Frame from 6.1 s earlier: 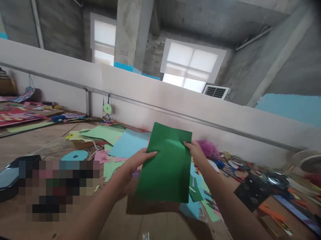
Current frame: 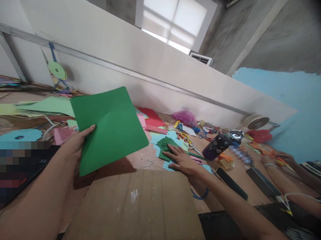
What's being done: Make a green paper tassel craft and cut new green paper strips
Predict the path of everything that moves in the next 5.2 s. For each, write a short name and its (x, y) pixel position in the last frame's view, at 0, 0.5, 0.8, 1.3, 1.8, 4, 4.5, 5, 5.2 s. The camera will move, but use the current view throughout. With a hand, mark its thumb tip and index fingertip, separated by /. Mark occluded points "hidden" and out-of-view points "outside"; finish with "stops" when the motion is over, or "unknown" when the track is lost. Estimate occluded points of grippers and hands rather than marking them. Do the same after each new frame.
stack of dark green paper sheets: hidden hidden (111, 129) (142, 135) (162, 150) stops
dark green paper scraps: (167, 147) (167, 132) (174, 136) stops
right hand: (169, 167)/(164, 154) (161, 142)/(160, 134) (150, 153)/(146, 144) (159, 145)/(156, 140) (177, 149)/(176, 143) (174, 163)/(169, 158) (172, 163)/(169, 157) (172, 163)/(170, 154) (172, 164)/(171, 157)

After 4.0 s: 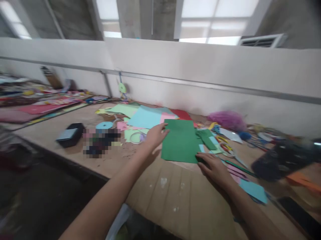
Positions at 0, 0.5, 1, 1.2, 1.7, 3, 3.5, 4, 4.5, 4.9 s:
single dark green paper sheet: hidden hidden hidden hidden (182, 145) (181, 209) (193, 166) (199, 158) (202, 142) (197, 126)
left hand: (173, 136)/(173, 129) (175, 148)/(175, 140) unknown
right hand: (201, 164)/(197, 157) (199, 163)/(197, 157) (199, 162)/(197, 153) (198, 163)/(198, 156) (199, 165)/(199, 151) (211, 199)/(204, 189) (212, 156)/(210, 150) (219, 155)/(220, 148) (223, 140)/(229, 129) (218, 118)/(216, 120)

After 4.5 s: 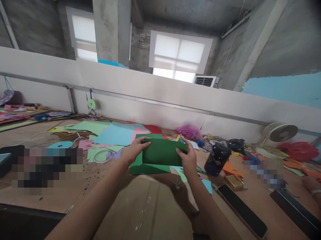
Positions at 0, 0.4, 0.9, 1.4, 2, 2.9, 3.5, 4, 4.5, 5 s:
single dark green paper sheet: (163, 152) (160, 138) (159, 140) stops
left hand: (153, 143)/(152, 140) (151, 129)/(150, 128) (149, 131)/(149, 130) (147, 132)/(148, 134) stops
right hand: (177, 148)/(181, 139) (174, 131)/(174, 133) stops

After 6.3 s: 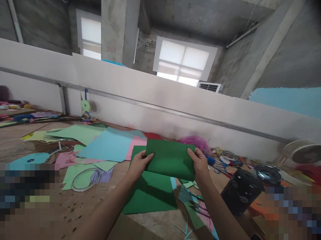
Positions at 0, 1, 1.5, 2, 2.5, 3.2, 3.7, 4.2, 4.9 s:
single dark green paper sheet: (170, 159) (160, 142) (169, 146) (162, 142) (172, 154) (171, 155) (172, 157) (170, 155) (170, 160)
left hand: (156, 153)/(156, 153) (144, 143)/(143, 148) (153, 147)/(152, 150) (147, 143)/(146, 145) (158, 150)/(157, 148) (154, 147)/(153, 152) unknown
right hand: (188, 150)/(191, 154) (180, 156)/(171, 152) (166, 161)/(166, 164) (191, 149)/(192, 151) (191, 148)/(190, 147) (189, 150)/(188, 147) (189, 150)/(188, 147) (188, 150)/(188, 150) (188, 150)/(188, 146)

